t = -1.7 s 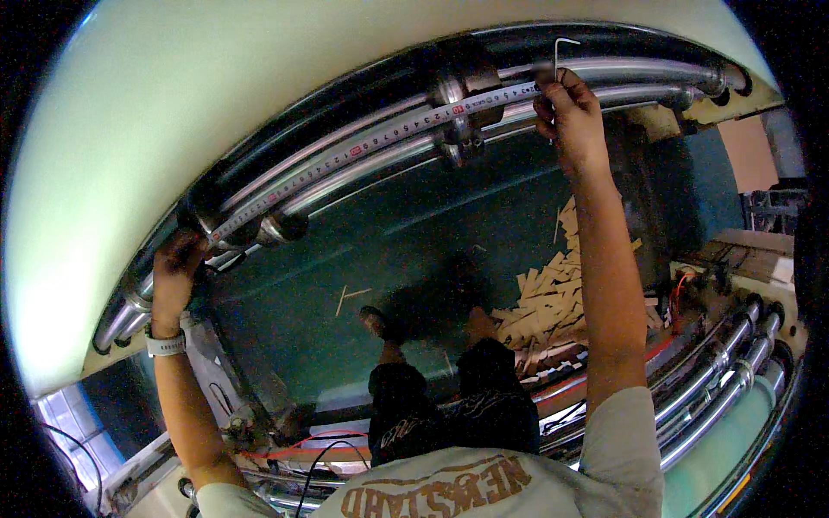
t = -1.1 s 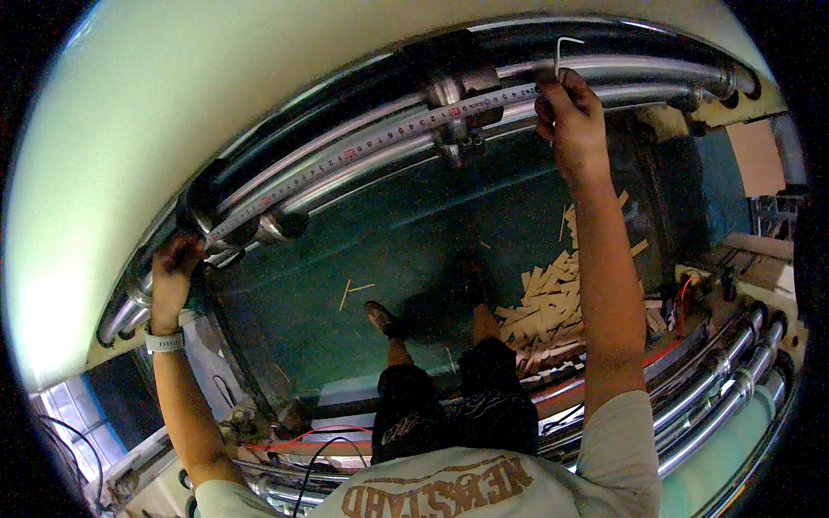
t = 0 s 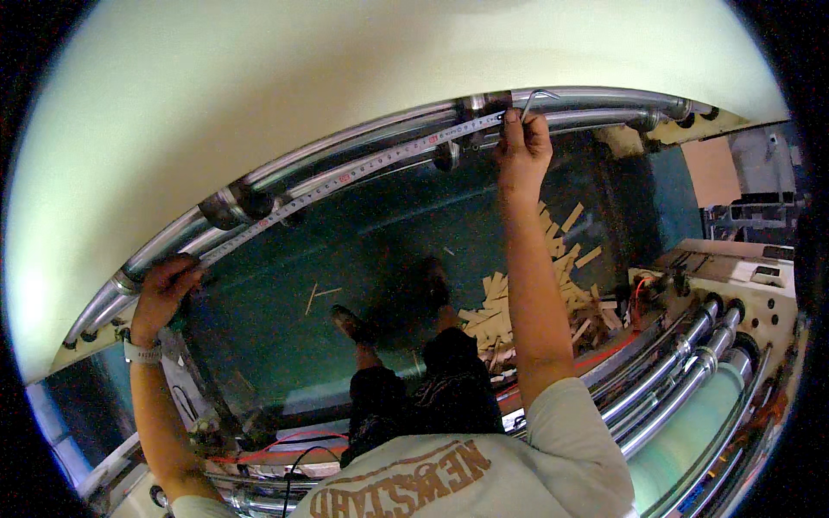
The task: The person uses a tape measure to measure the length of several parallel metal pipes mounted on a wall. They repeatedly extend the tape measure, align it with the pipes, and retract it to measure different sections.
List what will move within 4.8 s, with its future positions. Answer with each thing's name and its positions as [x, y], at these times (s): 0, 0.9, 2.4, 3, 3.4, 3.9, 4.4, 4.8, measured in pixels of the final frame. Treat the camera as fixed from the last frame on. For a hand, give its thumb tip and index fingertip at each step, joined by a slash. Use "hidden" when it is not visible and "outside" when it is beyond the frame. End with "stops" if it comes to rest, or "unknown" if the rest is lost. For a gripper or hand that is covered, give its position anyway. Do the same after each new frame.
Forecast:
tape measure with white blade and green case: [345, 179] [296, 219] [410, 313] [356, 252] [360, 166] stops
silver L-shaped hex key: [530, 102] [528, 117] [464, 234] [377, 214] [548, 137] [527, 110] stops
left hand: [197, 273]/[197, 269] [205, 300]/[200, 289] [352, 410]/[342, 374] [297, 310]/[292, 307] [262, 224]/[258, 218] [265, 225]/[261, 223] [262, 219]/[257, 221] [259, 220]/[253, 221]
right hand: [509, 113]/[509, 124] [511, 117]/[511, 126] [448, 241]/[432, 261] [370, 245]/[360, 250] [518, 135]/[520, 133] [504, 120]/[506, 127] stops

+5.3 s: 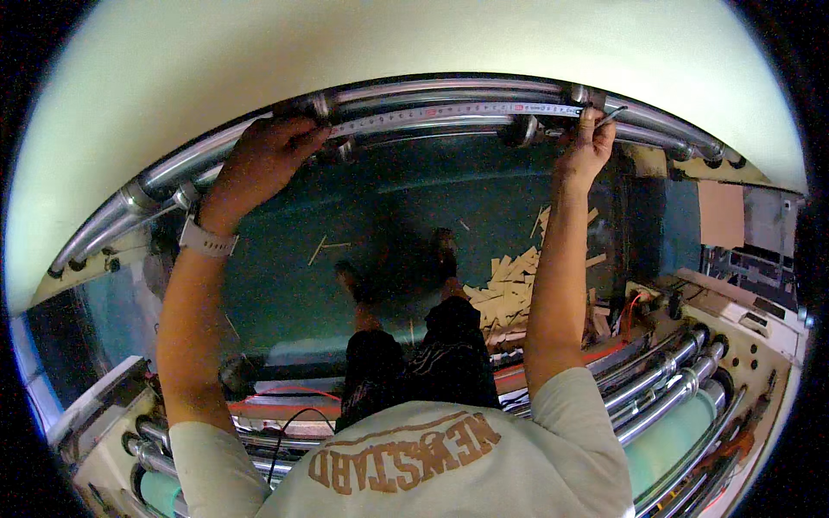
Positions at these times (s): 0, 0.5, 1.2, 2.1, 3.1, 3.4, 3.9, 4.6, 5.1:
tape measure with white blade and green case: [443, 111] [441, 110] [441, 106] [445, 104] [446, 99] [413, 171] [256, 300] [205, 287] [214, 276]
silver L-shaped hex key: [610, 115] [609, 116] [608, 114] [614, 121] [608, 122] [602, 143] [225, 222] [210, 182] [211, 182]
left hand: [325, 134]/[314, 135] [327, 132]/[312, 138] [326, 130]/[314, 132] [323, 116]/[319, 114] [318, 128]/[314, 129] [291, 220]/[286, 220] [232, 341]/[234, 342] [181, 328]/[186, 329] [183, 310]/[186, 310]
right hand: [587, 112]/[588, 116] [587, 109]/[587, 119] [588, 108]/[587, 116] [601, 109]/[601, 115] [600, 109]/[598, 112] [587, 138]/[581, 131] [234, 225]/[236, 214] [218, 188]/[220, 184] [220, 189]/[223, 184]

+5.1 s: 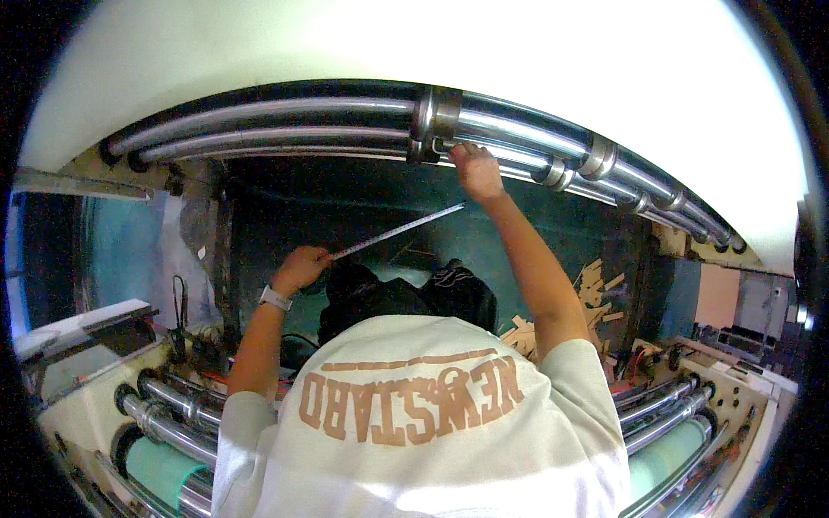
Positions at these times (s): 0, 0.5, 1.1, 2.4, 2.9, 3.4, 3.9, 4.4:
tape measure with white blade and green case: [389, 234] [391, 249] [333, 235] [313, 232] [313, 256] [316, 223] [484, 145] [507, 144]
silver L-shaped hex key: [444, 148] [450, 148] hidden [316, 155] [314, 128] [364, 134] [587, 206] [593, 188]
wide steel shaft collar: [438, 114] [438, 114] [438, 114] [322, 109] [319, 86] [260, 110] [260, 110] hidden
left hand: [329, 259]/[325, 261] [337, 278]/[335, 279] [280, 245]/[279, 248] [268, 254]/[267, 254] [293, 289]/[293, 292] [284, 256]/[285, 259] [372, 152]/[362, 160] [456, 132]/[442, 140]
right hand: [455, 158]/[458, 156] [453, 154]/[463, 154] [433, 147]/[441, 146] [337, 134]/[339, 138] [329, 115]/[332, 114] [359, 139]/[357, 138] [627, 177]/[622, 170] [622, 164]/[619, 172]

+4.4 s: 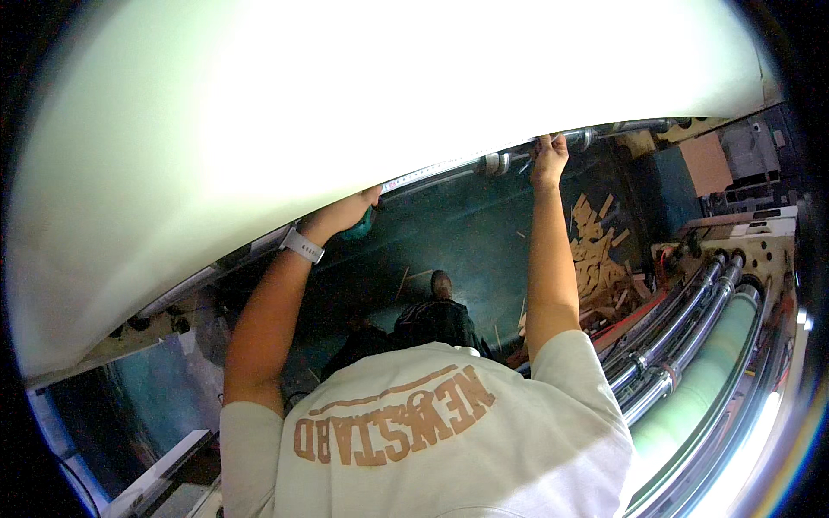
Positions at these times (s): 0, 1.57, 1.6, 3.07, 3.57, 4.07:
tape measure with white blade and green case: [427, 172] [365, 206] [372, 203] [328, 201] [332, 204] [351, 188]
silver L-shaped hex key: [527, 164] hidden hidden hidden [548, 166] hidden
left hand: [377, 189]/[371, 199] [287, 249]/[283, 250] [285, 251]/[281, 251] [214, 264]/[215, 263] [216, 267]/[220, 273] [227, 259]/[230, 259]
right hand: [544, 127]/[544, 137] [554, 124]/[547, 120] [559, 125]/[554, 121] [587, 121]/[588, 117] [571, 124]/[569, 128] [597, 128]/[593, 123]

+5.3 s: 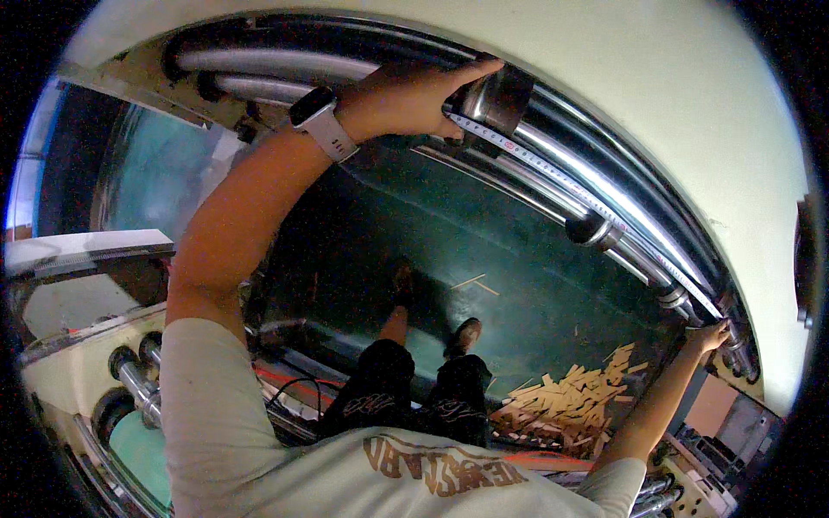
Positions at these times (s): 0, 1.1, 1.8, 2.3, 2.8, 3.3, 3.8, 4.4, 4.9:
tape measure with white blade and green case: [589, 197] [593, 192] [582, 181] [595, 177] [595, 175] [604, 188] [599, 182] [600, 177] [593, 186]
wide steel shaft collar: [499, 97] [496, 96] [484, 95] [486, 90] [484, 89] [491, 89] [498, 86] [498, 86] [489, 88]
left hand: [454, 131]/[494, 65] [453, 133]/[487, 70] [445, 125]/[489, 68] [449, 128]/[498, 62] [455, 125]/[492, 57] [445, 119]/[470, 75] [453, 105]/[441, 96] [439, 103]/[427, 95] [447, 126]/[472, 50]
right hand: [724, 318]/[728, 316] [722, 325]/[730, 318] [683, 315]/[711, 304] [720, 323]/[728, 317] [720, 317]/[726, 315] [727, 333]/[733, 326] [702, 320]/[723, 321] [722, 322]/[735, 321] [712, 322]/[726, 318]

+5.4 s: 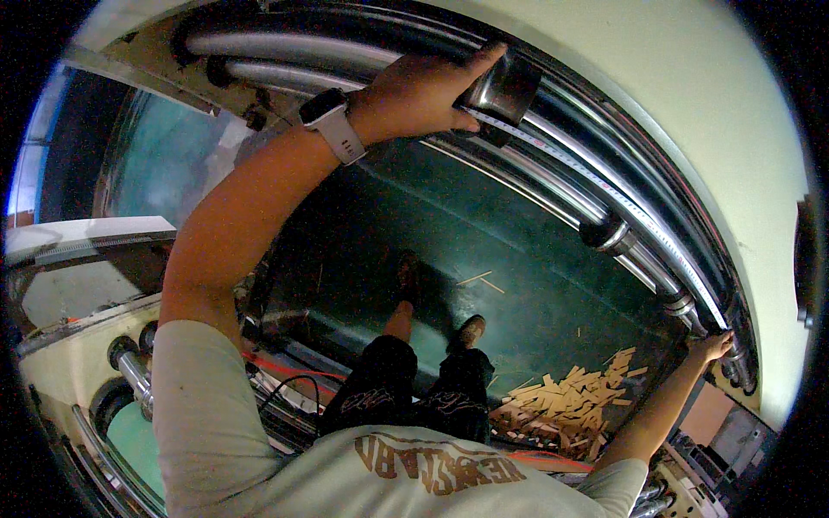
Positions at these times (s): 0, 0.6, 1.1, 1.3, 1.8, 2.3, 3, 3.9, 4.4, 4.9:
tape measure with white blade and green case: [609, 189] [616, 194] [606, 196] [603, 188] [606, 186] [594, 176] [614, 217] [593, 203] [593, 203] [621, 198]
left hand: [465, 124]/[497, 52] [477, 124]/[505, 55] [464, 117]/[482, 65] [460, 114]/[450, 101] [462, 113]/[451, 108] [466, 106]/[453, 99] [468, 132]/[493, 53] [466, 131]/[497, 54] [468, 128]/[496, 53] [454, 107]/[463, 75]
right hand: [716, 313]/[721, 313] [733, 346]/[742, 340] [728, 334]/[731, 330] [717, 319]/[729, 324] [715, 319]/[724, 318] [716, 319]/[727, 312] [713, 329]/[733, 328] [701, 318]/[721, 312] [711, 319]/[727, 317] [724, 343]/[736, 339]

